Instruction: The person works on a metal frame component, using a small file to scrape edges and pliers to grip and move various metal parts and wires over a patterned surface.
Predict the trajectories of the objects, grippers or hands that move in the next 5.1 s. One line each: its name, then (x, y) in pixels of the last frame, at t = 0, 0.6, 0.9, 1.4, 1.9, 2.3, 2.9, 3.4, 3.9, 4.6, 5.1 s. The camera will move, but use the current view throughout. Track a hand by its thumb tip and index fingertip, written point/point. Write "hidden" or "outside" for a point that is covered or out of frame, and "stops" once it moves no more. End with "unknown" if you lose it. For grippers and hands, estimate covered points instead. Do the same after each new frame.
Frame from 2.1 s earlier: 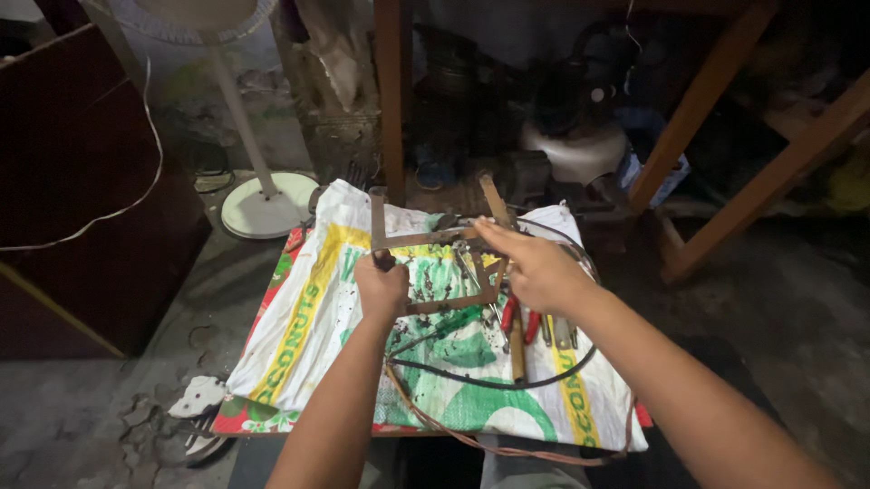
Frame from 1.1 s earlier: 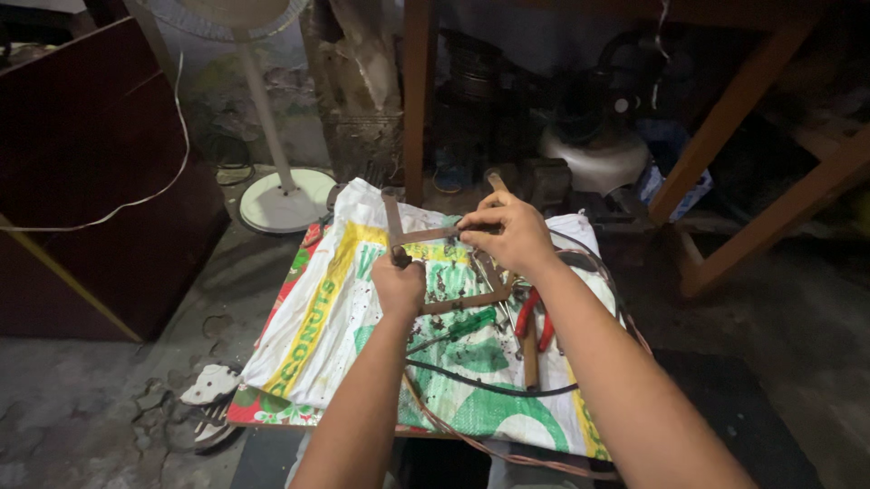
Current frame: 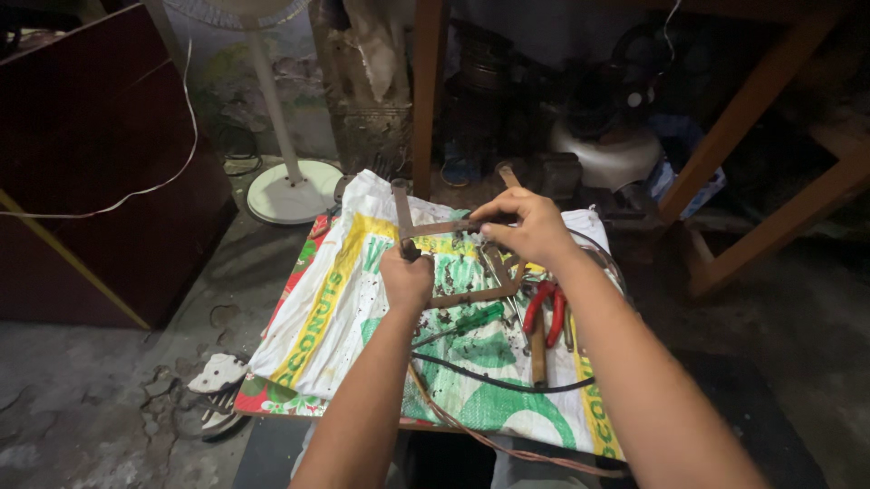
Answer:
small metal file: (478, 223) (563, 283) (574, 300) hidden hidden hidden hidden hidden hidden hidden hidden
hammer with wooden handle: (537, 345) (537, 345) (537, 345) (540, 345) (588, 323) (586, 304) (520, 291) (516, 273) (531, 261) (615, 299) (636, 333)
right hand: (481, 233)/(474, 216) (561, 274)/(556, 252) (579, 291)/(578, 282) (526, 340)/(549, 319) (573, 332)/(575, 326) (569, 283)/(563, 295) (550, 271)/(512, 285) (509, 263)/(503, 276) (520, 248)/(512, 269) (580, 283)/(600, 285) (565, 293)/(558, 280)

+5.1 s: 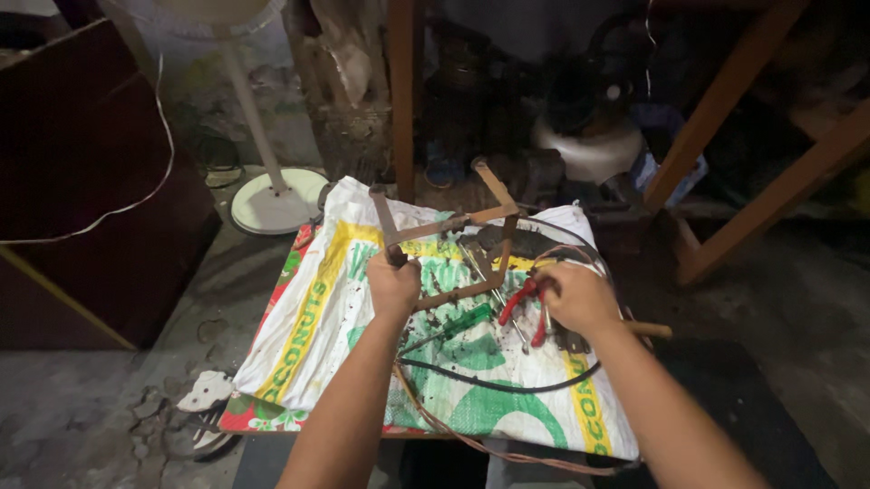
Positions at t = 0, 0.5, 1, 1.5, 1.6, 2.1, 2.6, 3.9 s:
rusty metal frame with legs: (446, 253) (449, 254) (446, 252) (445, 256) (444, 256) (444, 252) (442, 231) (453, 234)
small metal file: hidden (551, 272) (482, 212) (409, 236) (435, 222) (418, 225) (425, 221) (470, 224)
left hand: (414, 261)/(409, 266) (414, 262)/(410, 268) (412, 262)/(407, 269) (413, 264)/(408, 269) (413, 264)/(411, 268) (412, 260)/(410, 257) (448, 240)/(434, 231) (475, 270)/(458, 281)
right hand: (549, 290)/(541, 277) (552, 256)/(553, 246) (492, 209)/(477, 205) (429, 234)/(415, 231) (453, 223)/(438, 221) (433, 229)/(419, 226) (438, 222)/(426, 220) (470, 228)/(463, 220)

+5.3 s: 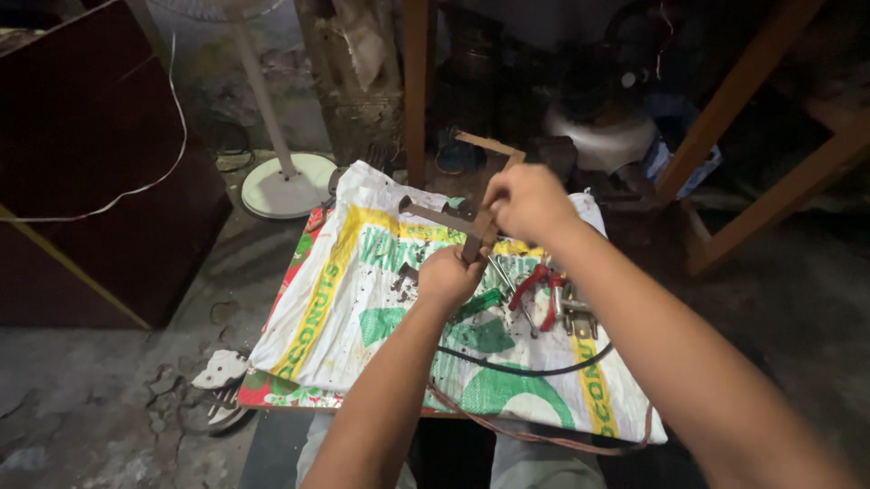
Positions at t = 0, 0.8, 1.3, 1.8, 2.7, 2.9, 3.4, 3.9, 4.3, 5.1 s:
rusty metal frame with legs: (472, 219) (466, 224) (466, 221) (465, 222) (467, 221) (470, 223) (466, 226) (478, 219) (469, 220) (472, 240)
small metal file: (492, 206) (489, 224) (473, 205) (470, 222) (452, 217) (463, 225) (419, 210) (463, 218) (448, 176) (439, 190)
left hand: (487, 253)/(474, 265) (484, 251)/(475, 265) (482, 256)/(472, 265) (484, 257)/(475, 263) (484, 255)/(472, 265) (485, 256)/(473, 265) (480, 262)/(472, 266) (490, 263)/(484, 267) (486, 261)/(477, 259) (448, 208)/(440, 190)
right hand: (491, 211)/(484, 204) (498, 223)/(494, 212) (479, 206)/(475, 199) (473, 232)/(470, 226) (460, 221)/(451, 215) (476, 229)/(468, 224) (419, 217)/(413, 211) (462, 229)/(455, 221) (446, 158)/(445, 154) (451, 181)/(445, 175)

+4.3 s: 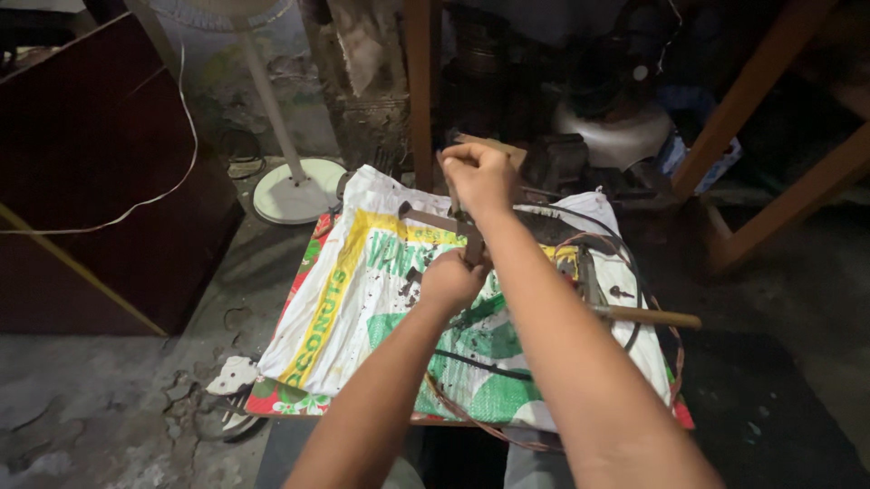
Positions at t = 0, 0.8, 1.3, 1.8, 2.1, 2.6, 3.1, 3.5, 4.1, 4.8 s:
rusty metal frame with legs: (472, 224) (474, 245) (474, 245) (472, 250) (473, 250) (475, 241) stops
small metal file: (449, 182) (440, 196) (435, 211) (435, 221) (438, 241) (444, 239) (452, 235) (461, 231) (456, 226) (433, 245)
left hand: (490, 266)/(481, 263) (449, 213)/(441, 196) (443, 220)/(441, 209) (432, 239)/(444, 216) (444, 254)/(432, 208) (467, 268)/(455, 209) (435, 240)/(451, 231) (449, 236)/(459, 232) (447, 233)/(454, 227) (432, 237)/(457, 225)
right hand: (447, 163)/(446, 160) (452, 187)/(446, 181) (453, 199)/(444, 194) (476, 191)/(467, 178) (474, 188)/(471, 179) (481, 191)/(475, 192) stops

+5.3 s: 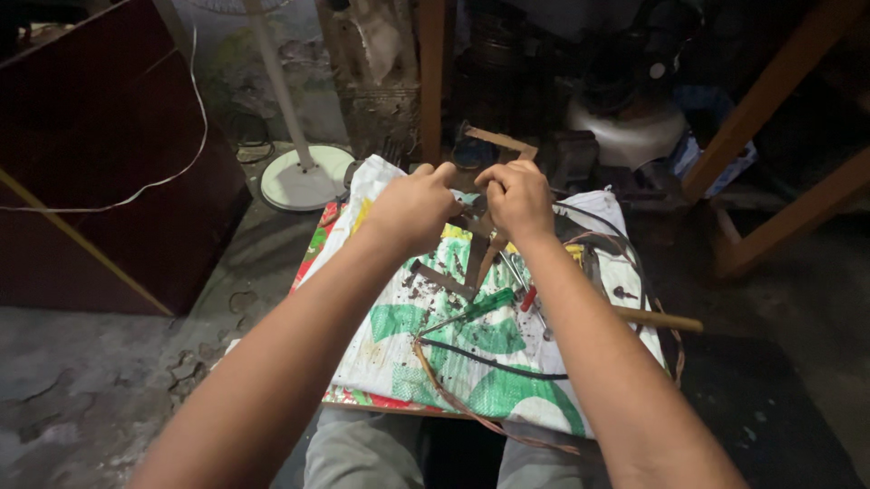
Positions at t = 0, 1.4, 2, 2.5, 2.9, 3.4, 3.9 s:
small metal file: (458, 209) (480, 234) (459, 212) (467, 221) (471, 221) (466, 217) (452, 214)
left hand: (436, 222)/(450, 220) (464, 240)/(476, 228) (443, 223)/(449, 216) (450, 229)/(456, 219) (445, 235)/(463, 226) (443, 230)/(451, 226) (441, 236)/(444, 232)

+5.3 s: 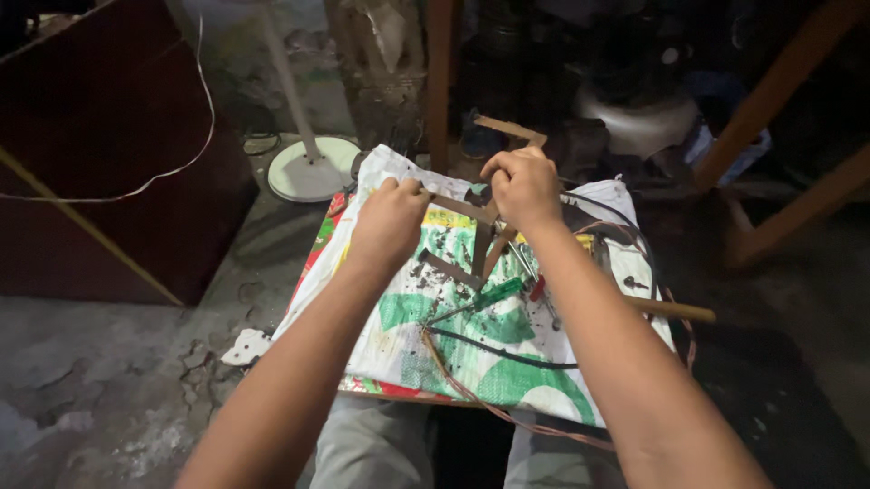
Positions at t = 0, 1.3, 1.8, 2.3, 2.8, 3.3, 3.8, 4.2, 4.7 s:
small metal file: (426, 196) (471, 205) (478, 203) (487, 200) (457, 195) (448, 191) (470, 198) (445, 196) (430, 191)
left hand: (419, 213)/(426, 207) (447, 218)/(468, 205) (456, 221)/(480, 213) (485, 253)/(497, 241) (469, 233)/(481, 214) (490, 260)/(459, 244) (504, 228)/(502, 216) (500, 229)/(498, 211) (498, 237)/(495, 204)
right hand: (498, 170)/(487, 172) (497, 169)/(486, 170) (494, 171)/(485, 174) (496, 180)/(483, 164) (486, 203)/(474, 186) (497, 238)/(443, 200) (485, 269)/(465, 210) (459, 267)/(446, 210) (427, 260)/(425, 199)

